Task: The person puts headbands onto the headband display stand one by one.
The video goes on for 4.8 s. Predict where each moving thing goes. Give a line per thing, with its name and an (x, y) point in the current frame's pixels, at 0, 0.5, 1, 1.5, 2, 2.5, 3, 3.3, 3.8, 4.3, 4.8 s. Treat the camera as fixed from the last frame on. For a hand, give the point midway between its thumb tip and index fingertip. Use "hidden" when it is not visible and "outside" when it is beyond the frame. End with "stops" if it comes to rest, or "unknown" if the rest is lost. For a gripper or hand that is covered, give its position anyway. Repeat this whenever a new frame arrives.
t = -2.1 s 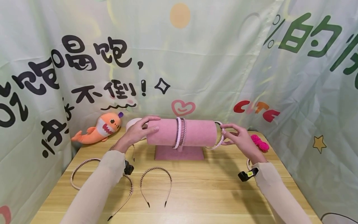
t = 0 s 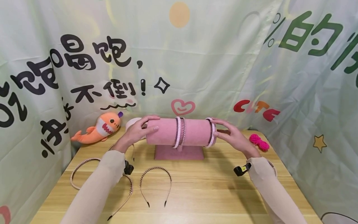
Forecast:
pale pink headband with black teeth: (213, 132) (207, 132) (200, 132) (195, 132) (190, 132) stops
right hand: (216, 128) (210, 128) (202, 127) (197, 127) (193, 127) (190, 127) (192, 126) (199, 124) (219, 126) (242, 134) (258, 143)

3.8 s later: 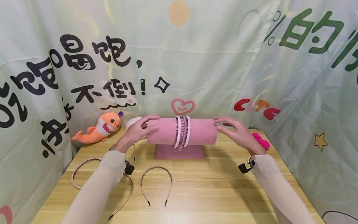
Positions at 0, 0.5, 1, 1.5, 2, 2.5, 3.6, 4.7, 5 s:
pale pink headband with black teeth: (251, 157) (251, 157) (251, 157) (251, 157) (251, 157) (260, 156) (258, 158) stops
right hand: (219, 125) (242, 134) (258, 142) (268, 151) (268, 157) (267, 159) (265, 163) (263, 159) (262, 159)

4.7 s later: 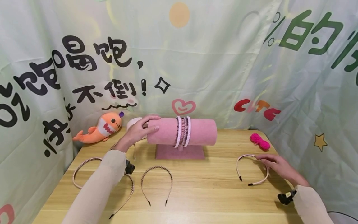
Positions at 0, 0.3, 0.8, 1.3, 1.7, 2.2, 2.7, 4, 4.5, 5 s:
pale pink headband with black teeth: (256, 157) (255, 157) (256, 160) (258, 161) (258, 160) (254, 153) (247, 146) (223, 133) (220, 132) (216, 132)
right hand: (263, 159) (262, 159) (260, 160) (260, 160) (259, 157) (255, 149) (249, 140) (225, 128) (221, 124) (219, 124)

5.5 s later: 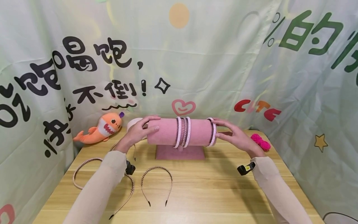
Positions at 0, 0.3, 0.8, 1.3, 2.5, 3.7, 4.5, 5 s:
pale pink headband with black teeth: (214, 132) (210, 132) (202, 132) (196, 132) stops
right hand: (217, 129) (212, 128) (204, 127) (198, 127) (196, 126) (167, 168) (163, 173) (169, 168)

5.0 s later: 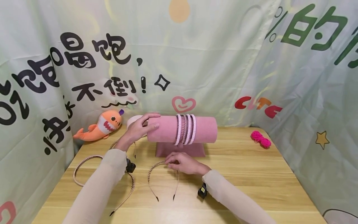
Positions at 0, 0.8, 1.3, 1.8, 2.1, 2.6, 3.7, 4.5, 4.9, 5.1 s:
thin pink-brown striped headband: (164, 162) (170, 162) (175, 162) (182, 161) (189, 161) (201, 158) (220, 148) (239, 140) (235, 131) (233, 129)
right hand: (169, 166) (176, 165) (180, 165) (187, 165) (194, 164) (205, 161) (223, 149) (240, 141) (237, 131) (235, 128)

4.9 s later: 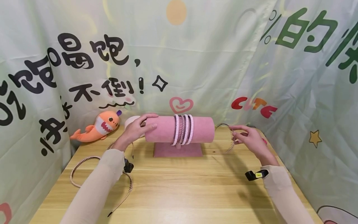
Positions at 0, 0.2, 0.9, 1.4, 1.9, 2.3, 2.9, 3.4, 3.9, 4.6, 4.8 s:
thin pink-brown striped headband: (232, 131) (229, 129) (220, 127) (213, 128) (211, 129) (207, 129) (197, 129) stops
right hand: (234, 131) (232, 127) (223, 122) (216, 122) (215, 122) (211, 122) (201, 122) (199, 123) (205, 119) stops

